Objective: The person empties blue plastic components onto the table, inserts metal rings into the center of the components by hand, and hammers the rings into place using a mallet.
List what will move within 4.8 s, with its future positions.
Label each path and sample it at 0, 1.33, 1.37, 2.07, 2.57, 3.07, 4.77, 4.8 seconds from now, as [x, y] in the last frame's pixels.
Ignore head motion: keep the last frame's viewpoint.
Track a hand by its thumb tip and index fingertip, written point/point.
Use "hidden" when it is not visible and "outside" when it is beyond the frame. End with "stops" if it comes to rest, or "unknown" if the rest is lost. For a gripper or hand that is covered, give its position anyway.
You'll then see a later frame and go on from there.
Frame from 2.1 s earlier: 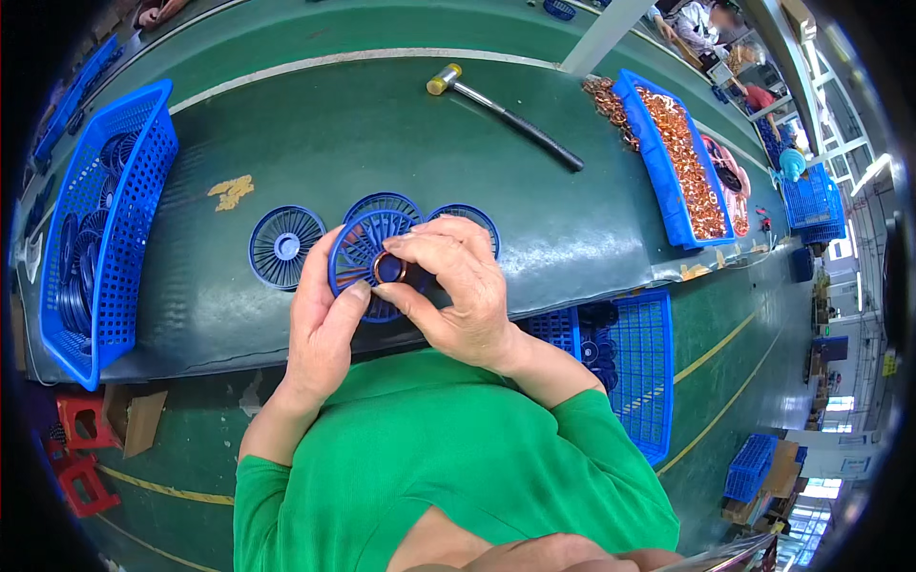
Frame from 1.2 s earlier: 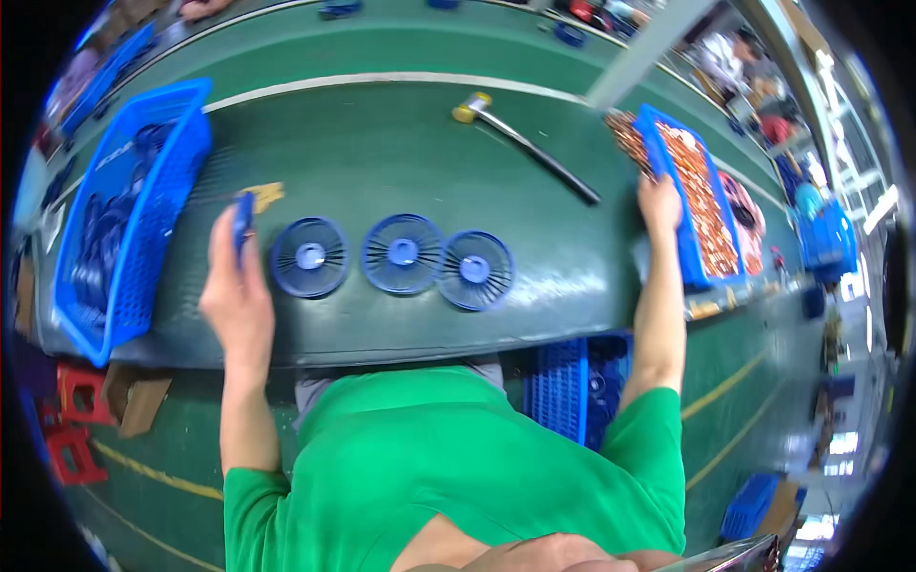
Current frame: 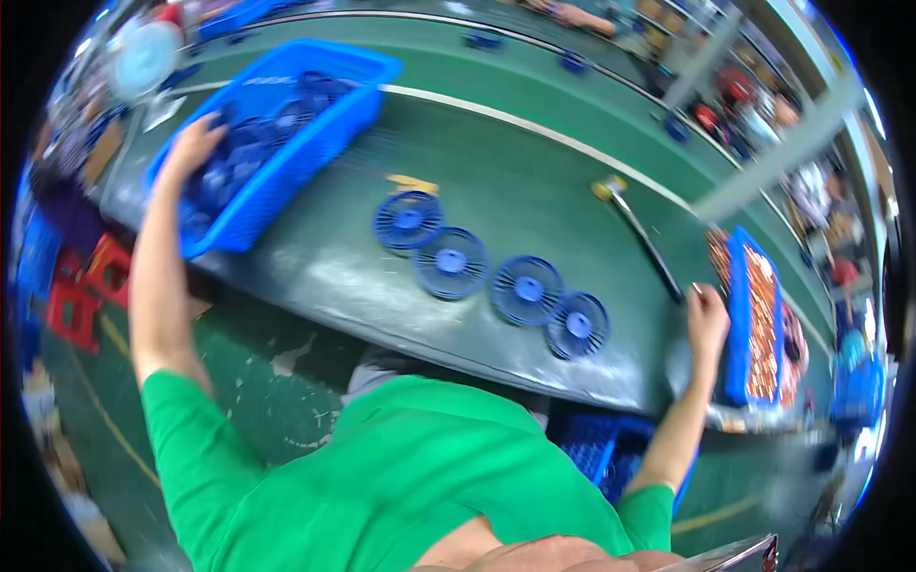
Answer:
blue spoked plastic disc: hidden [506, 284] [506, 284] [499, 322] [353, 202] [359, 212] stops
blue spoked plastic disc: hidden hidden hidden hidden hidden [236, 165] [539, 289] [538, 288]
copper metal ring: [697, 289] [512, 290] [511, 289] [503, 316] hidden hidden hidden hidden
left hand: [221, 127]/[215, 112] [490, 307]/[487, 282] [490, 308]/[487, 281] [491, 318]/[496, 290] [352, 220]/[348, 192] [235, 158]/[236, 135] [526, 317]/[528, 271] [527, 318]/[526, 275]
right hand: [692, 291]/[695, 289] [509, 302]/[518, 299] [507, 301]/[517, 297] [488, 344]/[515, 310] [713, 276]/[719, 285] [714, 281]/[718, 291] [535, 305]/[546, 305] [536, 301]/[547, 301]

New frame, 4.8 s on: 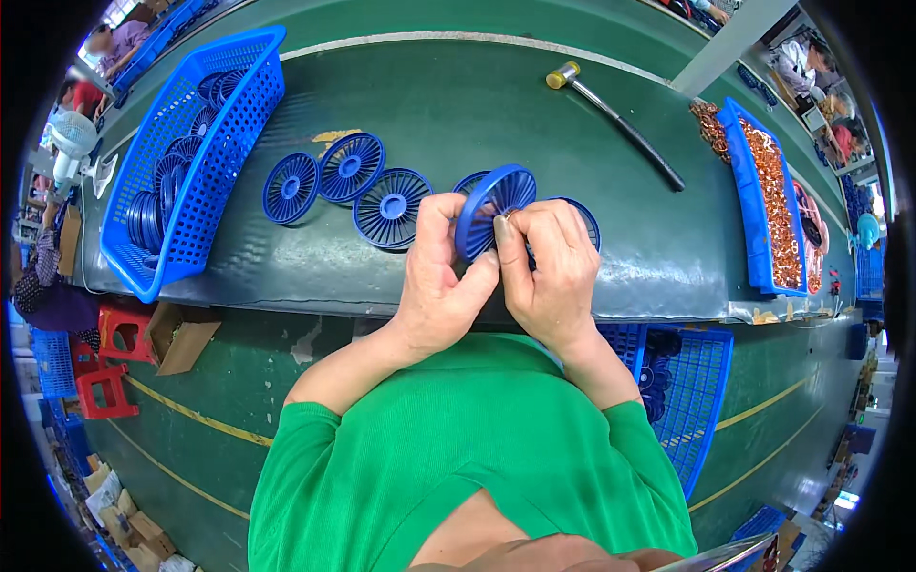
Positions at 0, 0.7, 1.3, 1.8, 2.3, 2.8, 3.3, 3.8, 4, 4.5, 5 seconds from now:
mallet with yellow head: [615, 120] [615, 120] [615, 120] [615, 120] [615, 120] [615, 120] [615, 120] [615, 120] [615, 120] [614, 136] [701, 278]
blue spoked plastic disc: [495, 212] [524, 270] [552, 253] [558, 260] [543, 238] [575, 304] [607, 241] [614, 231] [624, 253] [641, 263] [653, 212]
copper metal ring: [508, 214] [535, 282] [560, 258] [572, 267] [553, 254] hidden hidden hidden hidden hidden hidden
left hand: [491, 250]/[477, 200] [528, 284]/[524, 226] [539, 245]/[541, 214] [545, 248]/[543, 226] [537, 270]/[523, 230] [581, 313]/[575, 264] [616, 275]/[616, 229] [613, 261]/[615, 214] [600, 274]/[621, 244] [613, 276]/[648, 266] [650, 224]/[669, 222]
right hand: [498, 228]/[510, 225] [538, 287]/[532, 244] [558, 279]/[571, 267] [564, 284]/[578, 278] [547, 269]/[558, 264] [576, 322]/[578, 297] [610, 246]/[615, 198] [608, 246]/[616, 207] [642, 175]/[632, 152] [619, 153]/[630, 143] [701, 304]/[687, 305]

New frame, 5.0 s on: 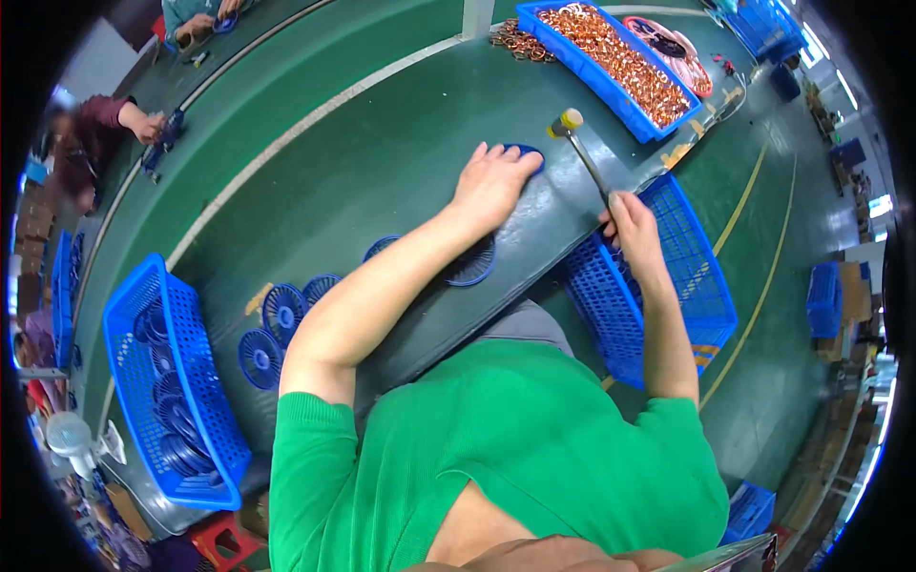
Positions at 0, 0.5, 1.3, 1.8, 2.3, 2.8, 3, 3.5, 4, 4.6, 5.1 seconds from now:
mallet with yellow head: [595, 177] [591, 157] [594, 203] [514, 281] [478, 262] [420, 283] [412, 283] [382, 283] [384, 318] [431, 239] [445, 203]
blue spoked plastic disc: [467, 257] [467, 257] [462, 249] [479, 218] [528, 207] [528, 207] [528, 207] [528, 207] [528, 207] [528, 207] [452, 171]
blue spoked plastic disc: [385, 253] [385, 253] [385, 253] [403, 273] [419, 176] stops
blue spoked plastic disc: [323, 293] [323, 293] [323, 293] [323, 293] [350, 300] [372, 285] [357, 208] stops
blue spoked plastic disc: [285, 313] [285, 313] [285, 313] [285, 313] [285, 313] [285, 313] [285, 313] [328, 320] [319, 293] [306, 269] [287, 251]
blue spoked plastic disc: [261, 357] [261, 357] [261, 357] [261, 357] [261, 357] [261, 357] [261, 357] [261, 357] [273, 370] [274, 381] [324, 264]
blue spoked plastic disc: [518, 162] [513, 165] [506, 163] [506, 163] [506, 163] [506, 163] [506, 163] [506, 163] [506, 163] [506, 163] [457, 137]
left hand: [522, 175]/[536, 159] [530, 191]/[499, 113] [469, 278]/[447, 177] [417, 303]/[384, 207] [391, 322]/[347, 225] [395, 316]/[323, 243] [369, 326]/[290, 255] [364, 333]/[283, 273] [312, 373]/[230, 334] [330, 367]/[255, 329] [381, 303]/[362, 250]
right hand: [611, 197]/[602, 203] [614, 198]/[609, 174] [620, 253]/[606, 217] [559, 296]/[538, 270] [525, 277]/[500, 251] [474, 298]/[444, 276] [464, 292]/[434, 269] [439, 300]/[403, 280] [434, 319]/[402, 304] [469, 274]/[474, 246] [472, 215]/[480, 192]

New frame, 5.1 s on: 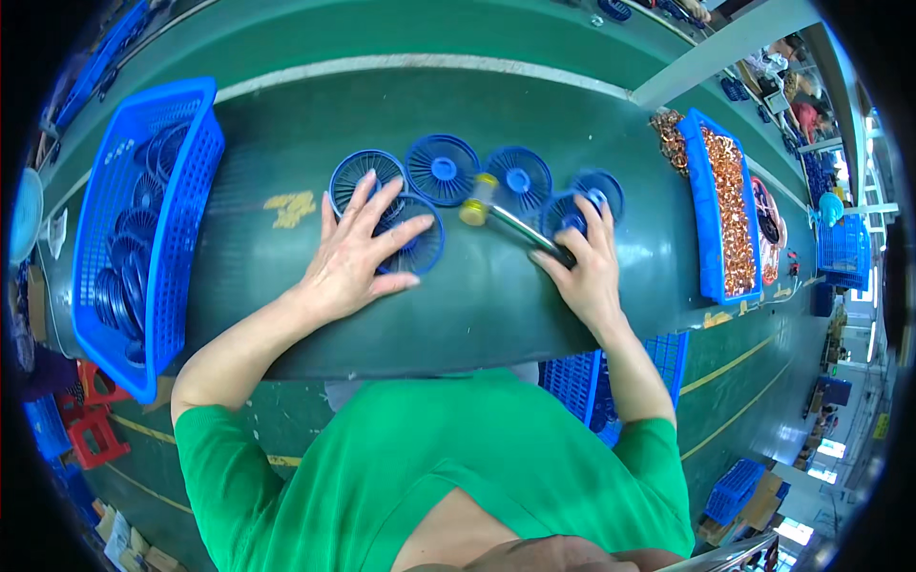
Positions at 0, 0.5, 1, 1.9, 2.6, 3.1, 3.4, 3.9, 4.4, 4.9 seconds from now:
mallet with yellow head: [524, 230] [501, 46] [575, 157] stops
blue spoked plastic disc: [570, 222] [471, 42] [340, 29] stops
blue spoked plastic disc: [518, 180] [488, 22] hidden hidden hidden hidden hidden hidden hidden hidden
blue spoked plastic disc: [442, 169] [404, 36] [288, 38] stops
blue spoked plastic disc: [368, 186] outside [268, 5] stops
blue spoked plastic disc: [405, 233] [328, 27] [236, 39] stops
blue spoked plastic disc: [597, 197] [522, 44] [393, 21] stops
handful of copper rings: hidden hidden hidden [724, 195] [654, 174] [661, 184] [661, 184] [661, 184] hidden hidden
handful of copper rings: hidden hidden hidden hidden hidden [702, 179] [701, 176] [712, 172] [668, 171] [661, 143]
left hand: [407, 283]/[425, 223] [370, 39]/[374, 9] [335, 158]/[344, 116] [294, 301]/[287, 281] [299, 302]/[298, 287] [297, 304]/[295, 288] unknown
right hand: [539, 257]/[560, 244] [494, 57]/[510, 48] [703, 192]/[711, 191] [716, 194]/[725, 190] [664, 165]/[669, 144] [687, 180]/[698, 164] [692, 184]/[699, 170] [710, 172]/[712, 161] [670, 170]/[674, 142] [638, 167]/[646, 166]

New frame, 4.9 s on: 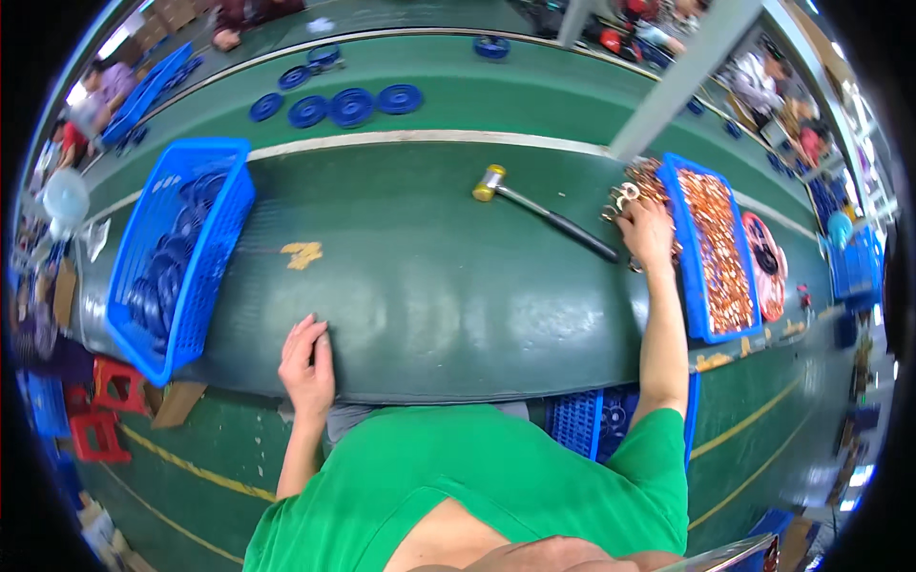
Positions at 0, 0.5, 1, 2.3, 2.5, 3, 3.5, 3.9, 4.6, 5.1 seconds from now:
blue spoked plastic disc: hidden hidden hidden [335, 269] [334, 273] [343, 280] [414, 309] [430, 314] [498, 332] [505, 311]
blue spoked plastic disc: hidden hidden hidden [316, 255] [317, 259] [320, 273] stops
copper metal ring: hidden hidden [518, 257] [510, 259] [516, 264] [504, 282] [463, 324] [439, 313] [495, 341] hidden
left hand: [321, 337]/[320, 327] [276, 336]/[274, 318] [207, 200]/[232, 170] [345, 308]/[334, 253] [352, 296]/[331, 253] [360, 293]/[332, 243] [378, 285]/[389, 297] [420, 308]/[415, 285] [490, 350]/[496, 315] [455, 315]/[430, 254]
right hand: [621, 220]/[629, 218] [616, 218]/[621, 216] [517, 261]/[529, 264] [512, 275]/[516, 263] [517, 282]/[522, 265] [503, 300]/[508, 291] [462, 339]/[470, 334] [441, 326]/[448, 323] [600, 275]/[609, 257] [644, 261]/[646, 266]

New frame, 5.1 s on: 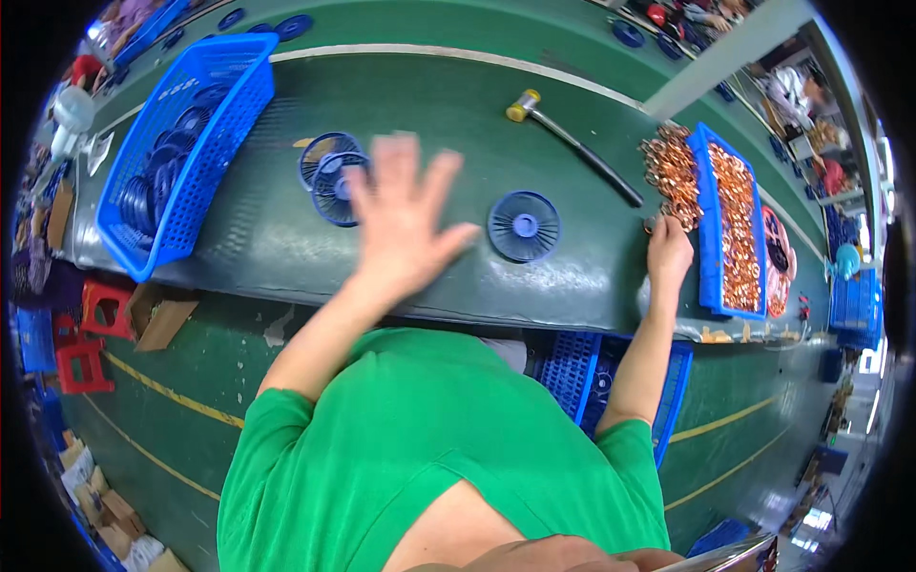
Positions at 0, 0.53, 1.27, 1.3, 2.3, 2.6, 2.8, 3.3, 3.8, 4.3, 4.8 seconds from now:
blue spoked plastic disc: [345, 189] [318, 188] [469, 216] [470, 217] [484, 245] [484, 250] [476, 234] [476, 227] [478, 221] [485, 224] [481, 252]
copper metal ring: [651, 226] [635, 216] [476, 219] [477, 220] [484, 257] [482, 261] [480, 235] [495, 233] [485, 226] [492, 227] hidden
left hand: [464, 229]/[447, 159] [328, 191]/[314, 176] [452, 230]/[446, 206] [451, 232]/[445, 209] [476, 260]/[472, 221] [475, 266]/[472, 227] [470, 235]/[466, 202] [452, 213]/[461, 197] [462, 237]/[457, 211] [477, 252]/[466, 215] [472, 259]/[483, 213]
right hand: [659, 215]/[660, 222] [625, 227]/[634, 225] [477, 234]/[482, 231] [476, 234]/[481, 231] [492, 252]/[505, 200] [485, 261]/[494, 216] [485, 244]/[514, 202] [484, 249]/[504, 249] [478, 243]/[489, 237] [484, 230]/[499, 237] [475, 269]/[479, 235]

